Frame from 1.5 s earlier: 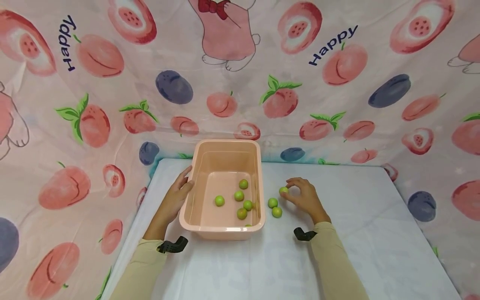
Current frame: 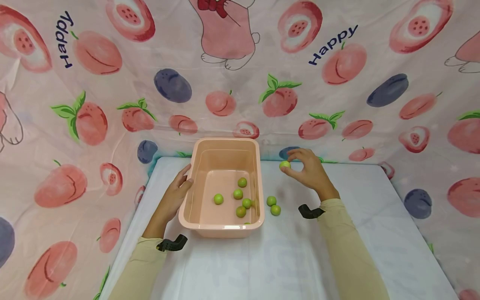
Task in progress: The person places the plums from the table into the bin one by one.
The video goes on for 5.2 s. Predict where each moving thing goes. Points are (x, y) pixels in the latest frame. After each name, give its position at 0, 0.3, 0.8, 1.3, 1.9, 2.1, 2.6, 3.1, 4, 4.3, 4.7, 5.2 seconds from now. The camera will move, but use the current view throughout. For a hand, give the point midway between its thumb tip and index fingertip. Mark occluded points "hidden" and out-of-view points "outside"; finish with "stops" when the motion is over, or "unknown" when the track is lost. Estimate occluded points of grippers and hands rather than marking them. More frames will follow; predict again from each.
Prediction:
small green plum: (284, 166) (280, 160) (268, 154) (251, 148) (237, 146) (235, 145) (230, 146) (226, 147) (225, 149) (229, 220) stops
right hand: (285, 167) (281, 162) (269, 156) (252, 150) (239, 148) (236, 148) (232, 149) (229, 150) (227, 151) (230, 150) (241, 150) (268, 155)

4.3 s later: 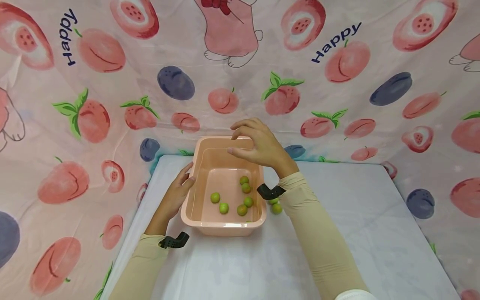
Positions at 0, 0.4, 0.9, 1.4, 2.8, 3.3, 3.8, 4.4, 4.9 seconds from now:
small green plum: (273, 201) (273, 201) (273, 201) (273, 201) (273, 201) (273, 197) (274, 196) (276, 193) (277, 186)
right hand: (232, 147) (244, 148) (270, 154) (273, 171) (273, 195) (273, 196) (274, 197) (275, 194) (277, 188)

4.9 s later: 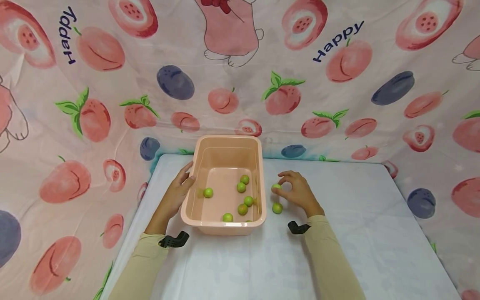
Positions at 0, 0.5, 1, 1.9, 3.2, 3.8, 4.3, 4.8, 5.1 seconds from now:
small green plum: (276, 187) (279, 179) (282, 170) (276, 152) (247, 143) (238, 143) (236, 144) (234, 144) (232, 144)
right hand: (277, 189) (279, 180) (282, 171) (276, 153) (248, 144) (239, 146) (237, 147) stops

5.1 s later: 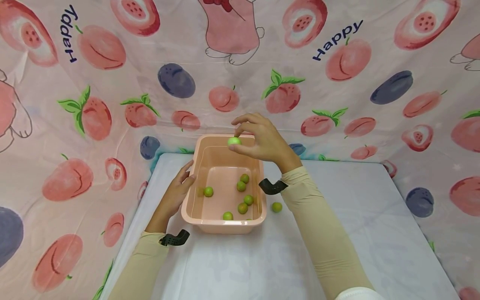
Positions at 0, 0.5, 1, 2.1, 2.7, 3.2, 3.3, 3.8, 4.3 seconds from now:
small green plum: (233, 142) (214, 168) stops
right hand: (235, 145) (235, 144) (246, 147) (281, 172) (283, 189) (279, 201) (279, 202) (277, 206) (277, 207)

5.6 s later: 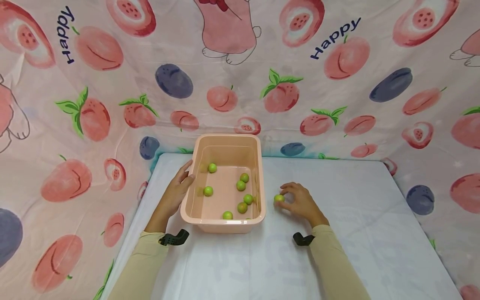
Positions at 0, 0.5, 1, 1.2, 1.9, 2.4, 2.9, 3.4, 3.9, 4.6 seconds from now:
small green plum: (278, 198) (280, 189) (281, 174) (280, 168) (265, 147) (249, 138) (234, 137) (227, 140) (225, 140) (231, 194)
right hand: (279, 201) (280, 191) (281, 176) (280, 170) (266, 150) (249, 141) (234, 140) (228, 143) (226, 143) (230, 143)

